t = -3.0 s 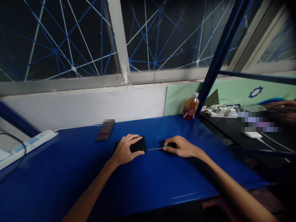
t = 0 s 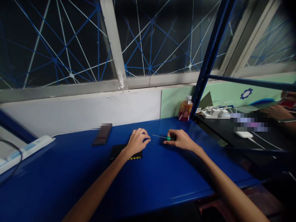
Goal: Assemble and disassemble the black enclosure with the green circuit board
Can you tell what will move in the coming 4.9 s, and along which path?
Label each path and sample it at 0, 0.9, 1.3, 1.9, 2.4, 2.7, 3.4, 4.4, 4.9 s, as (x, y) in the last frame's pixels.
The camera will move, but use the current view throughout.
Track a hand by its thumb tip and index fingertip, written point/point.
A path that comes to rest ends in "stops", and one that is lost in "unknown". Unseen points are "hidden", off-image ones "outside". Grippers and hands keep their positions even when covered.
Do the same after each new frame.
green and black screwdriver: (168, 138) (163, 137) (160, 137) (162, 139) (162, 139) (162, 139) (162, 139) (162, 139) (162, 131)
black enclosure cover: (123, 152) (130, 149) (120, 140) (120, 143) (127, 148) (128, 150) (127, 151) (129, 141) (130, 143)
enclosure base with green circuit board: (133, 158) (136, 153) (128, 140) (130, 141) (135, 151) (135, 153) (136, 146) (149, 166) (149, 166)
left hand: (150, 140)/(151, 140) (132, 154)/(132, 143) (123, 135)/(132, 134) (127, 141)/(127, 139) (133, 143)/(136, 143) (131, 144)/(132, 144) (127, 143)/(128, 144) (142, 158)/(142, 158) (127, 143)/(128, 140)
right hand: (165, 143)/(170, 139) (164, 139)/(166, 135) (164, 136)/(167, 134) (163, 138)/(164, 132) (145, 151)/(138, 149) (143, 154)/(137, 152) (145, 150)/(140, 143) (161, 134)/(166, 132) (164, 134)/(168, 134)

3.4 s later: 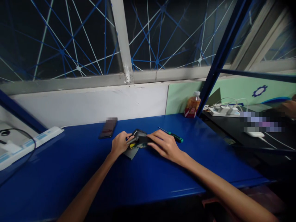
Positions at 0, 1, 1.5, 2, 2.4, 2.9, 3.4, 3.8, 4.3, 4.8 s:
green and black screwdriver: (171, 134) (171, 134) (170, 126) (176, 121) (176, 127) (173, 130) (170, 131) (160, 130) (155, 128) (160, 129)
black enclosure cover: (132, 144) (135, 135) stops
enclosure base with green circuit board: (143, 140) (155, 159) (155, 159) (155, 159) (156, 159) (155, 158) (155, 158) (155, 157) (151, 153) (150, 153)
left hand: (132, 137)/(133, 138) (148, 151)/(147, 152) (133, 137)/(134, 134) (130, 133)/(133, 133) (160, 173)/(160, 151) (159, 173)/(159, 152) (159, 172)/(159, 152) (157, 169)/(158, 151) (154, 163)/(154, 147) (159, 143)/(162, 142)
right hand: (151, 144)/(147, 137) (167, 129)/(172, 128) (170, 130)/(173, 130) (172, 120)/(175, 122) (172, 121)/(176, 127) (168, 128)/(175, 133) (164, 131)/(170, 134) (158, 135)/(156, 125) (161, 130)/(152, 121) (163, 133)/(156, 121)

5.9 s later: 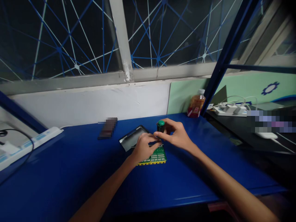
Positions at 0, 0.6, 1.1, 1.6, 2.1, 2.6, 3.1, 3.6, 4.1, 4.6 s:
right hand: (156, 134)/(158, 128) (155, 136)/(155, 129) (153, 136)/(157, 137) (154, 135)/(158, 136) (153, 138)/(159, 139) (153, 137)/(159, 139) (154, 137)/(156, 138) (155, 135)/(155, 135) (157, 130)/(157, 131) (157, 131)/(157, 132)

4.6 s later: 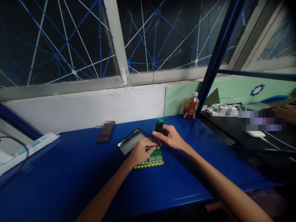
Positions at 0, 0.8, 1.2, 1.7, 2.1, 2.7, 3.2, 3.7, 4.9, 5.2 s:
green and black screwdriver: (159, 129) (179, 115) (157, 130) (149, 140) (149, 141) (150, 142) (144, 138) (144, 141) stops
left hand: (156, 148)/(160, 148) (165, 140)/(168, 137) (148, 149)/(151, 145) (149, 155)/(151, 156) (148, 155)/(151, 156) (150, 156)/(151, 157) (148, 156)/(149, 157) (149, 158)/(145, 158) (150, 158)/(146, 159) (150, 158)/(148, 158)
right hand: (154, 133)/(154, 134) (173, 113)/(172, 117) (150, 135)/(153, 138) (143, 148)/(148, 149) (144, 149)/(148, 150) (145, 152)/(148, 151) (136, 143)/(146, 137) (140, 146)/(137, 133) (139, 149)/(137, 135) (138, 150)/(138, 141)

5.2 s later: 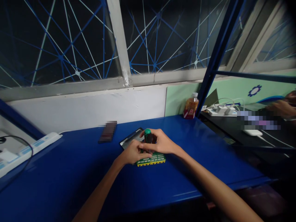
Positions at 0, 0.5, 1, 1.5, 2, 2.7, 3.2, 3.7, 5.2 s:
green and black screwdriver: (148, 139) (149, 139) (149, 139) (149, 139) (150, 140) (149, 139) (150, 137) (150, 136) (183, 113)
left hand: (152, 156)/(150, 156) (152, 156)/(146, 157) (152, 156)/(147, 156) (152, 157)/(150, 155) (152, 159)/(151, 151) (153, 157)/(153, 153) (151, 157)/(153, 156) (150, 157)/(154, 157) (163, 138)/(165, 137)
right hand: (142, 147)/(141, 139) (141, 148)/(141, 143) (141, 148)/(140, 142) (141, 148)/(141, 144) (141, 149)/(142, 148) (142, 148)/(142, 147) (142, 143)/(144, 144) (142, 143)/(145, 145) (178, 105)/(177, 111)

